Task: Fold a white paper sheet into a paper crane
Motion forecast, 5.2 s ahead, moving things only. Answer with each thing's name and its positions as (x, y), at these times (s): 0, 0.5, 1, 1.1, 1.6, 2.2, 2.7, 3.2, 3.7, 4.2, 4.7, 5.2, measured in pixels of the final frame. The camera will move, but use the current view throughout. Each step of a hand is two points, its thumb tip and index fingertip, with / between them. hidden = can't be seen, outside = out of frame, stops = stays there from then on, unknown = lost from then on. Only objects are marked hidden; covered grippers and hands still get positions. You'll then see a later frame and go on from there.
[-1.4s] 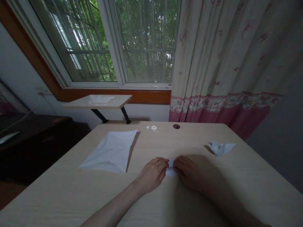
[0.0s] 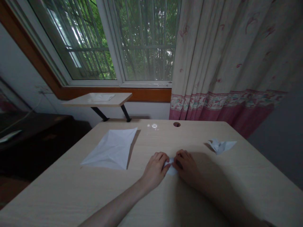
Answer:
left hand: (169, 164)/(170, 163) (170, 165)/(169, 161) (168, 166)/(168, 158) (167, 166)/(168, 158) (166, 167)/(169, 159) (166, 169)/(172, 165) (167, 169)/(171, 164) (167, 167)/(171, 164) (168, 167)/(170, 163) (166, 162)/(169, 160) (169, 169)/(169, 163) (170, 171)/(169, 164)
right hand: (175, 162)/(175, 164) (176, 162)/(176, 162) (182, 162)/(178, 162) (183, 162)/(179, 162) (185, 163)/(182, 162) (183, 164)/(175, 163) (183, 168)/(173, 165) (181, 173)/(173, 165) (180, 167)/(172, 165) (180, 162)/(175, 163) (180, 169)/(177, 169) (179, 171)/(176, 170)

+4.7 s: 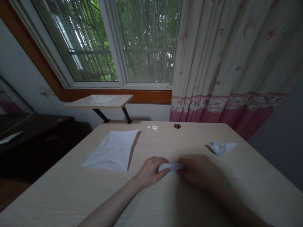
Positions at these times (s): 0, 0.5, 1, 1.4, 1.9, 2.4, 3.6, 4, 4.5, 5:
partly folded white paper: (172, 167) (172, 169) (172, 170) (173, 170) (171, 172) (171, 173) (170, 171) (170, 172) (169, 170) (169, 169)
left hand: (170, 171)/(170, 165) (171, 173)/(170, 166) (170, 172)/(171, 165) (171, 175)/(172, 170) (172, 175)/(170, 168) (169, 173)/(171, 172) (168, 165)/(164, 167) (167, 163)/(161, 164) (164, 159)/(159, 162) (160, 154)/(160, 160)
right hand: (181, 171)/(177, 171) (180, 173)/(177, 172) (178, 166)/(176, 166) (180, 165)/(174, 164) (180, 171)/(173, 173) (178, 177)/(172, 176) (179, 165)/(175, 167) (181, 170)/(171, 169) (178, 169)/(175, 169) (180, 168)/(177, 167)

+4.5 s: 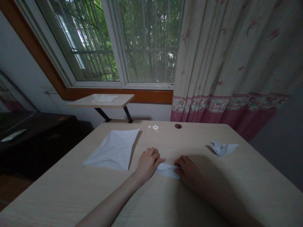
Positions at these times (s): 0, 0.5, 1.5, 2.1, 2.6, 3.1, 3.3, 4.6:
partly folded white paper: (170, 170) (170, 169) (170, 161) (170, 166) (170, 168) stops
left hand: (165, 159)/(160, 161) (161, 153)/(160, 160) (166, 161)/(166, 160) (170, 171)/(170, 168) (171, 175)/(170, 166) (170, 175)/(171, 163) (170, 175)/(171, 163) (170, 176)/(170, 168)
right hand: (179, 169)/(175, 169) (180, 168)/(178, 167) (184, 164)/(177, 163) (179, 171)/(174, 173) (177, 172)/(174, 173) (177, 172)/(174, 171) (177, 171)/(174, 171) (181, 170)/(172, 170)

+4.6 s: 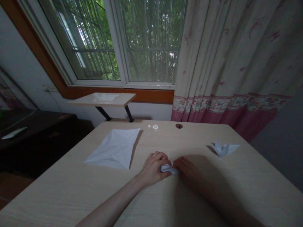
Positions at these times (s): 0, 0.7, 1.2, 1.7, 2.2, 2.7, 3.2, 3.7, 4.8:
partly folded white paper: (170, 169) (169, 168) (169, 167) (170, 167) (170, 167) (170, 167) (170, 166) (172, 165) (180, 173)
left hand: (171, 176)/(171, 167) (171, 176)/(164, 165) (167, 165)/(162, 163) (168, 166)/(166, 160) (168, 163)/(165, 163) (169, 165)/(165, 166) (166, 160)/(165, 165) (167, 160)/(167, 157) (172, 172)/(174, 168)
right hand: (182, 170)/(173, 170) (176, 163)/(172, 166) (176, 161)/(173, 163) (178, 163)/(175, 165) (181, 166)/(172, 163) (181, 165)/(175, 167) (181, 164)/(176, 166) (182, 163)/(178, 165) (175, 164)/(178, 160)

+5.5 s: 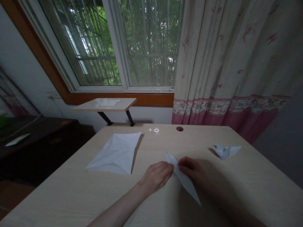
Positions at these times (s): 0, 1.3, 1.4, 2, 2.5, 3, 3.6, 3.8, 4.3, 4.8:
partly folded white paper: (182, 177) (177, 180) (177, 180) (178, 180) (177, 180) stops
left hand: (172, 173)/(175, 170) (167, 181)/(173, 174) (167, 182)/(173, 174) (172, 180)/(175, 176) (172, 176)/(174, 176) (172, 168)/(172, 172) (171, 169)/(169, 163) (171, 172)/(170, 163) (169, 170)/(170, 161) (169, 167)/(170, 162)
right hand: (179, 168)/(180, 169) (186, 177)/(178, 173) (185, 178)/(178, 173) (185, 176)/(180, 175) (185, 175)/(179, 176) (182, 170)/(178, 170) (181, 167)/(176, 159) (181, 167)/(176, 157) (180, 167)/(179, 167) (180, 166)/(176, 168)

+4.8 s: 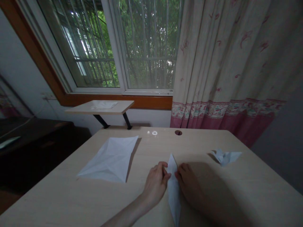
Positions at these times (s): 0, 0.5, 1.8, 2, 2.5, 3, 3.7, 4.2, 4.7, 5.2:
partly folded white paper: (174, 187) (173, 187) (173, 187) (175, 187) (177, 185) (177, 187) (176, 182) (177, 180) (175, 168) (172, 175)
left hand: (168, 175)/(168, 169) (168, 174)/(170, 166) (170, 178)/(174, 167) (169, 176)/(173, 168) (172, 180)/(171, 169) (170, 181)/(168, 162) (170, 177)/(161, 151) (165, 168)/(165, 153) (162, 168)/(167, 169) (160, 170)/(165, 173)
right hand: (179, 173)/(174, 175) (180, 174)/(174, 164) (180, 176)/(173, 166) (180, 175)/(175, 165) (184, 171)/(180, 173) (181, 174)/(179, 173) (179, 175)/(173, 166) (180, 172)/(178, 162) (186, 176)/(178, 174) (180, 183)/(174, 181)

